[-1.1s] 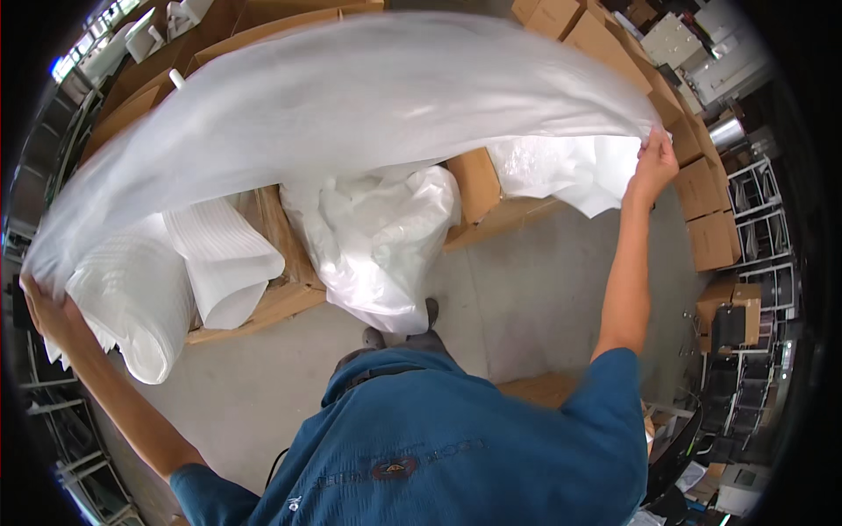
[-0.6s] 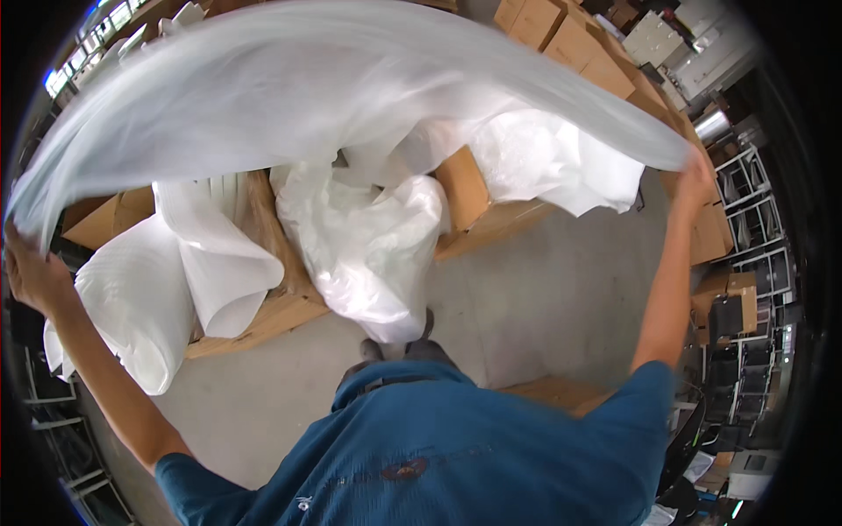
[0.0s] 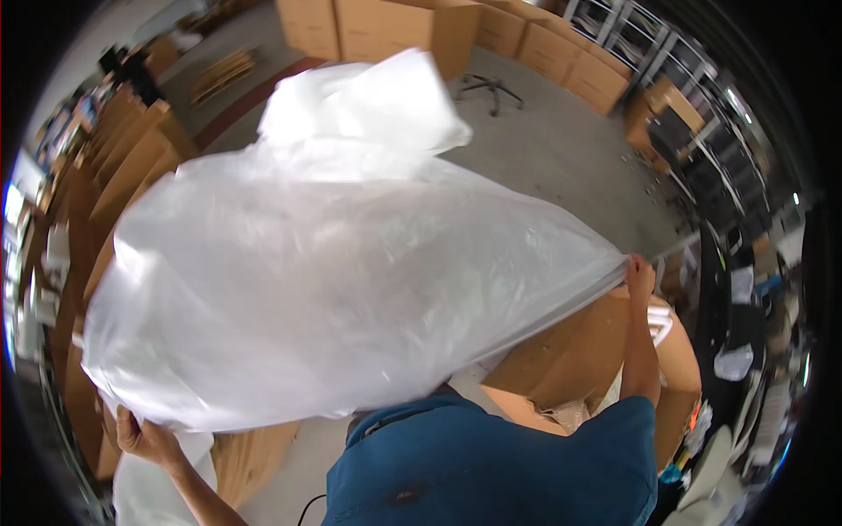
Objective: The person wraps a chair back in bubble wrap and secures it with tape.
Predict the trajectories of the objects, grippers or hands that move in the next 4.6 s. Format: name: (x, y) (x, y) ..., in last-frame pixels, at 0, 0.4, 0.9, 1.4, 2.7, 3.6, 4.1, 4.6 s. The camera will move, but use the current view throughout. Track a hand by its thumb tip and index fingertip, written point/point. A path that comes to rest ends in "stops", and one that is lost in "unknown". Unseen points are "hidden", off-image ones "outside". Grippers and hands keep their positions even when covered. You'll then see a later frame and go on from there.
large translucent plastic bag: (329, 289) (550, 218) (609, 196) (644, 158) (621, 125) (617, 125) (598, 151) (679, 91)
left hand: (134, 403)/(125, 388) (310, 157)/(324, 144) (518, 82)/(519, 84) (639, 83)/(637, 88) (591, 152)/(597, 151) (594, 81)/(591, 81) (542, 154)/(541, 155) (638, 55)/(642, 50)
right hand: (631, 256)/(630, 254) (698, 315)/(697, 313) (694, 375)/(699, 372) (686, 343)/(703, 333) (662, 139)/(660, 137) (665, 161)/(665, 163) (618, 204)/(618, 201) (707, 123)/(717, 124)

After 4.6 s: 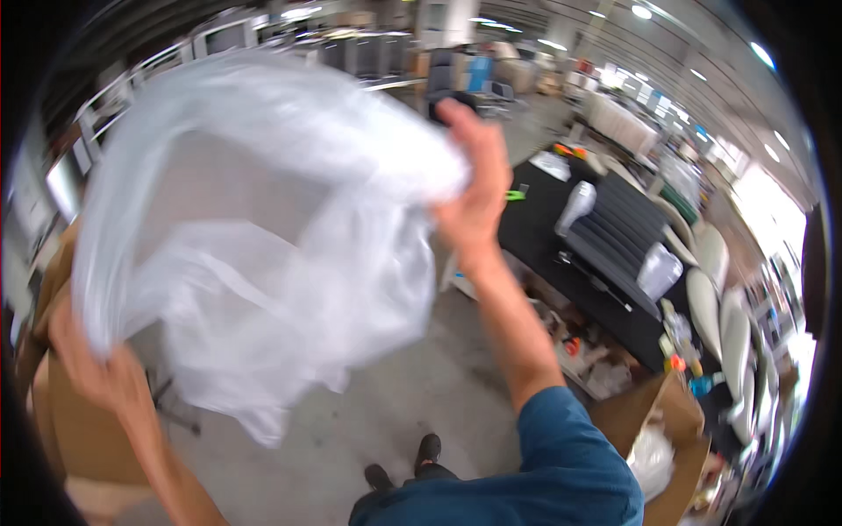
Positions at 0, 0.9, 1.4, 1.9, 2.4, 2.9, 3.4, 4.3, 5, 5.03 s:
large translucent plastic bag: (270, 237) (393, 402) (357, 374) (306, 369) (313, 434) (309, 471) (348, 436) (546, 348) (620, 247) (619, 239)
left hand: (117, 322)/(102, 287) (286, 389)/(300, 365) (280, 411)/(284, 396) (293, 479)/(298, 470) (338, 492)/(340, 476) (260, 511)/(260, 505) (304, 505)/(297, 496) (428, 322)/(432, 309) (508, 160)/(515, 159) (509, 156)/(517, 155)
right hand: (421, 179)/(441, 135) (484, 385)/(481, 349) (440, 337)/(425, 328) (455, 421)/(448, 419) (371, 473)/(339, 447) (378, 462)/(362, 457) (458, 395)/(451, 385) (627, 382)/(632, 361) (687, 303)/(691, 276) (690, 297)/(693, 272)

